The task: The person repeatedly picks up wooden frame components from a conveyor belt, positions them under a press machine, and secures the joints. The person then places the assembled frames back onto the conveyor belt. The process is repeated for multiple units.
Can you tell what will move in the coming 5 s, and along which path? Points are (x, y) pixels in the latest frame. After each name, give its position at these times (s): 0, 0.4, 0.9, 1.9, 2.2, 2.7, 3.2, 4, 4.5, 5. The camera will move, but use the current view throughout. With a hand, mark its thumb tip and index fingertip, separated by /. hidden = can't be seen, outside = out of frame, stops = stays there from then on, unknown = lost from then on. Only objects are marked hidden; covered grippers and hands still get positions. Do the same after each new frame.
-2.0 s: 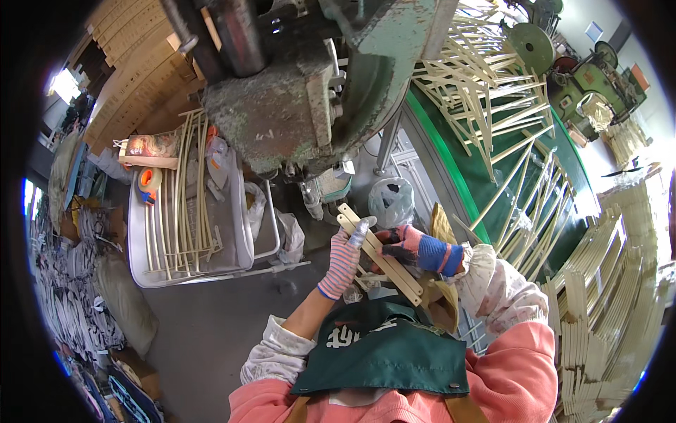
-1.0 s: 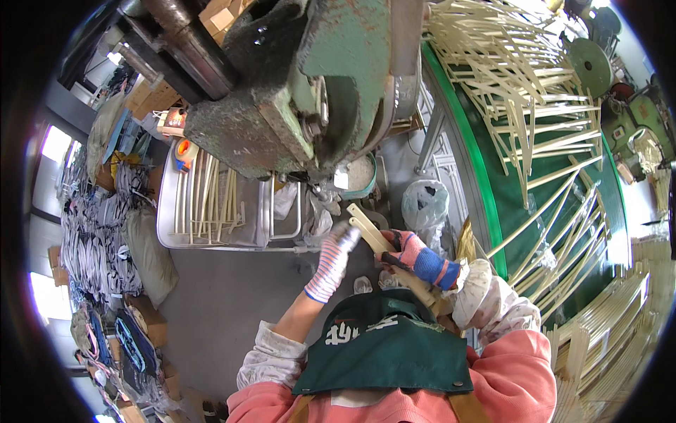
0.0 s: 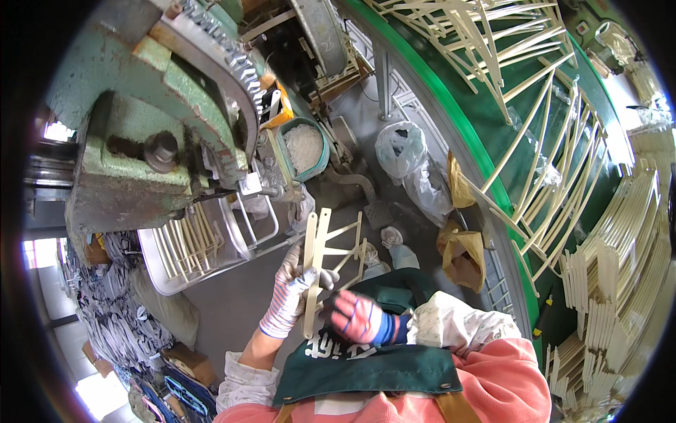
cream two-rung frame with flat end bars: (311, 273) (311, 267) (296, 265) (291, 254) (244, 273) (193, 325) (212, 308) (291, 238) (268, 231) (272, 228)
cream two-rung frame with flat end bars: (330, 259) (320, 253) (330, 234) (336, 234) (275, 292) (281, 343) (357, 315) (332, 204) (316, 219) (315, 222)
left hand: (315, 270)/(313, 241) (312, 258)/(314, 241) (294, 256)/(297, 241) (292, 216)/(289, 207) (244, 265)/(249, 263) (151, 393)/(157, 390) (156, 322)/(173, 309) (270, 197)/(262, 203) (258, 193)/(247, 201) (265, 189)/(258, 189)
right hand: (341, 320)/(328, 310) (340, 245)/(328, 242) (315, 225)/(330, 233) (324, 239)/(315, 234) (355, 218)/(354, 221) (344, 253)/(346, 255) (549, 196)/(547, 195) (326, 209)/(322, 205) (305, 219)/(302, 217) (303, 157)/(294, 153)

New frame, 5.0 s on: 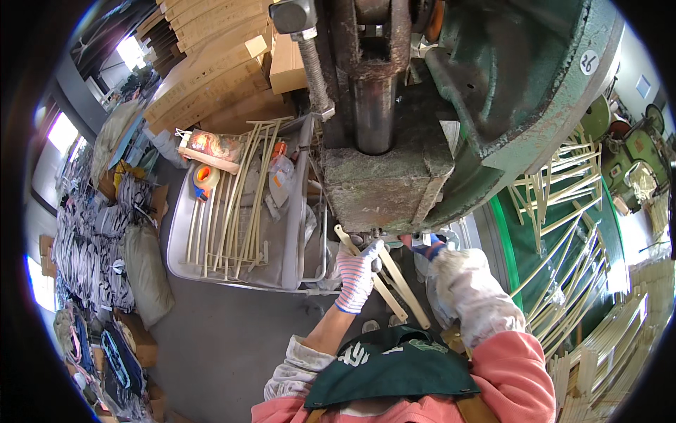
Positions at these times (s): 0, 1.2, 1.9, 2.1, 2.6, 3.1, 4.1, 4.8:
cream two-rung frame with flat end bars: (371, 275) (357, 289) (343, 313) (345, 346) (352, 328) (352, 291) (349, 283) (345, 271)
cream two-rung frame with flat end bars: (402, 283) (395, 282) (401, 272) (401, 272) (401, 267) (401, 269) (399, 271) (401, 265)
left hand: (380, 243)/(372, 241) (351, 261)/(346, 254) (331, 322)/(329, 307) (339, 348)/(339, 326) (362, 324)/(365, 322) (370, 255)/(370, 266) (351, 284)/(355, 293) (340, 273)/(340, 284)
right hand: (401, 232)/(394, 225) (377, 229)/(376, 222) (385, 323)/(377, 307) (387, 338)/(374, 325) (400, 289)/(393, 269) (391, 272)/(387, 245) (405, 276)/(399, 277) (404, 270)/(405, 278)

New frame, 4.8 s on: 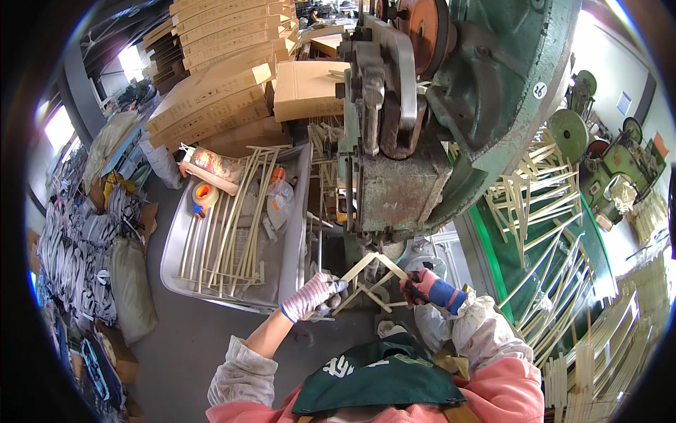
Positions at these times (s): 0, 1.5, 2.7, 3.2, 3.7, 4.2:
cream two-rung frame with flat end bars: (349, 281) (354, 387) (364, 302) (365, 304) (368, 299) (366, 305)
cream two-rung frame with flat end bars: (397, 279) (398, 354) (402, 291) (400, 296) (402, 293) (397, 298)
left hand: (344, 283)/(343, 294) (306, 376)/(308, 364) (377, 267)/(375, 276) (382, 269)/(380, 278) (383, 266)/(380, 275) (380, 272)/(376, 282)
right hand: (402, 281)/(403, 289) (409, 362)/(398, 362) (393, 273)/(385, 270) (394, 276)/(384, 274) (402, 254)/(392, 247) (388, 250)/(381, 241)

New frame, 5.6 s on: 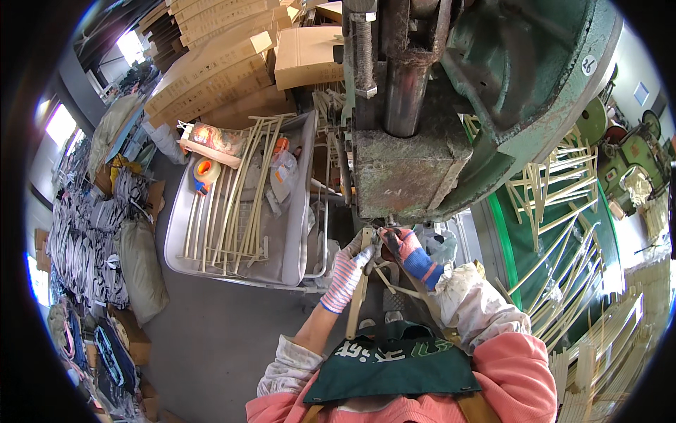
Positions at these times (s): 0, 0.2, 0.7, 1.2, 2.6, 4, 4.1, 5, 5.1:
cream two-rung frame with flat end bars: (359, 286) (344, 279) (357, 278) (349, 277) (359, 296) (283, 374) (277, 375) (356, 358) (365, 353)
cream two-rung frame with flat end bars: (412, 279) (414, 274) (417, 273) (415, 278) (413, 283) (293, 378) (288, 378) (398, 354) (406, 350)
left hand: (373, 249)/(375, 236) (371, 249)/(376, 237) (370, 236)/(374, 229) (370, 237)/(375, 231) (388, 273)/(389, 265) (121, 365)/(114, 347) (114, 365)/(106, 347) (337, 367)/(335, 364) (348, 360)/(347, 356)
right hand: (382, 231)/(380, 240) (381, 232)/(386, 238) (384, 235)/(384, 228) (382, 234)/(382, 233) (403, 237)/(400, 230) (436, 334)/(438, 327) (426, 336)/(423, 330) (411, 356)/(416, 349) (422, 353)/(420, 343)

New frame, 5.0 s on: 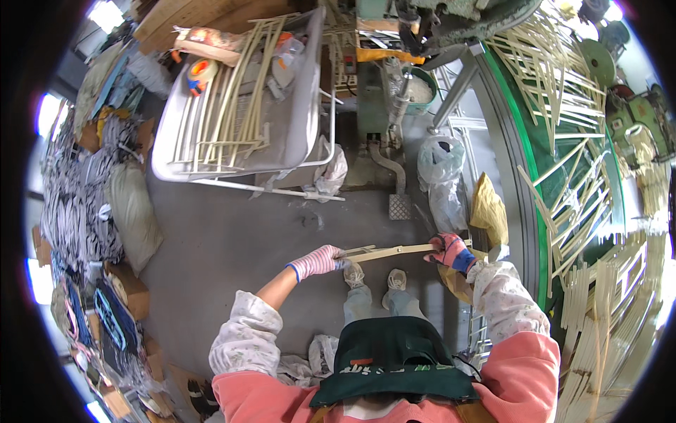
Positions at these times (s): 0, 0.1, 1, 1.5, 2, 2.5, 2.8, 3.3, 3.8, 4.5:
cream two-rung frame with flat end bars: (370, 255) (378, 252) (362, 265) (356, 257) (363, 251) (362, 258) (351, 238) (478, 271) (329, 231) (357, 168)
cream two-rung frame with flat end bars: (417, 250) (424, 248) (417, 261) (419, 256) (426, 246) (420, 256) (399, 238) (458, 152) (360, 161) (465, 168)
left hand: (349, 266)/(346, 264) (360, 259)/(358, 256) (366, 287)/(357, 288) (369, 287)/(355, 290) (383, 281)/(366, 288) (367, 292)/(359, 294) (329, 244)/(325, 238) (378, 240)/(376, 242) (210, 171)/(221, 172) (397, 186)/(393, 175)
right hand: (431, 254)/(435, 247) (439, 254)/(437, 242) (447, 281)/(450, 280) (444, 278)/(446, 281) (452, 272)/(452, 275) (448, 283)/(449, 283) (429, 253)/(429, 250) (624, 301)/(615, 303) (472, 291)/(468, 282) (464, 163)/(453, 169)

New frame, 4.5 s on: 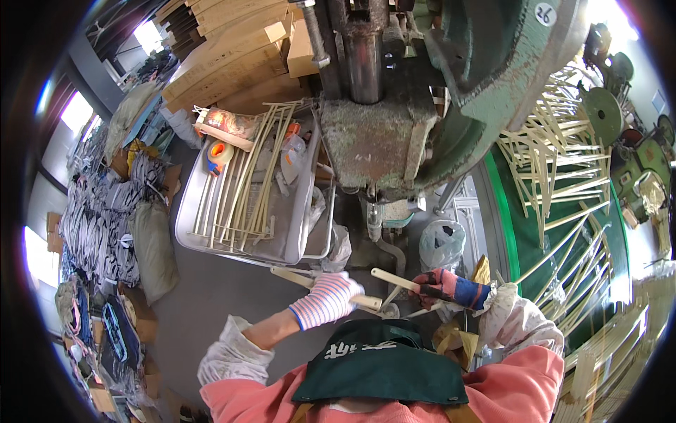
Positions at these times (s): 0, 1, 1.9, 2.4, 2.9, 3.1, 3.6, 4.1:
cream two-rung frame with flat end bars: (326, 290) (358, 262) (361, 264) (363, 271) (367, 260) (368, 259) (364, 258) (350, 260)
cream two-rung frame with flat end bars: (420, 292) (407, 257) (406, 260) (399, 257) (410, 256) stops
left hand: (356, 306)/(356, 296) (380, 216)/(381, 224) (380, 225)/(378, 235) (374, 248)/(379, 237) (369, 229)/(367, 214) (371, 228)/(371, 212) (370, 223)/(370, 209) (364, 222)/(371, 210)
right hand: (418, 289)/(411, 291) (399, 238)/(391, 245) (397, 218)/(392, 218) (404, 216)/(397, 216) (392, 215)/(383, 211) (388, 216)/(381, 209) (384, 219)/(386, 217) (380, 210)/(380, 217)

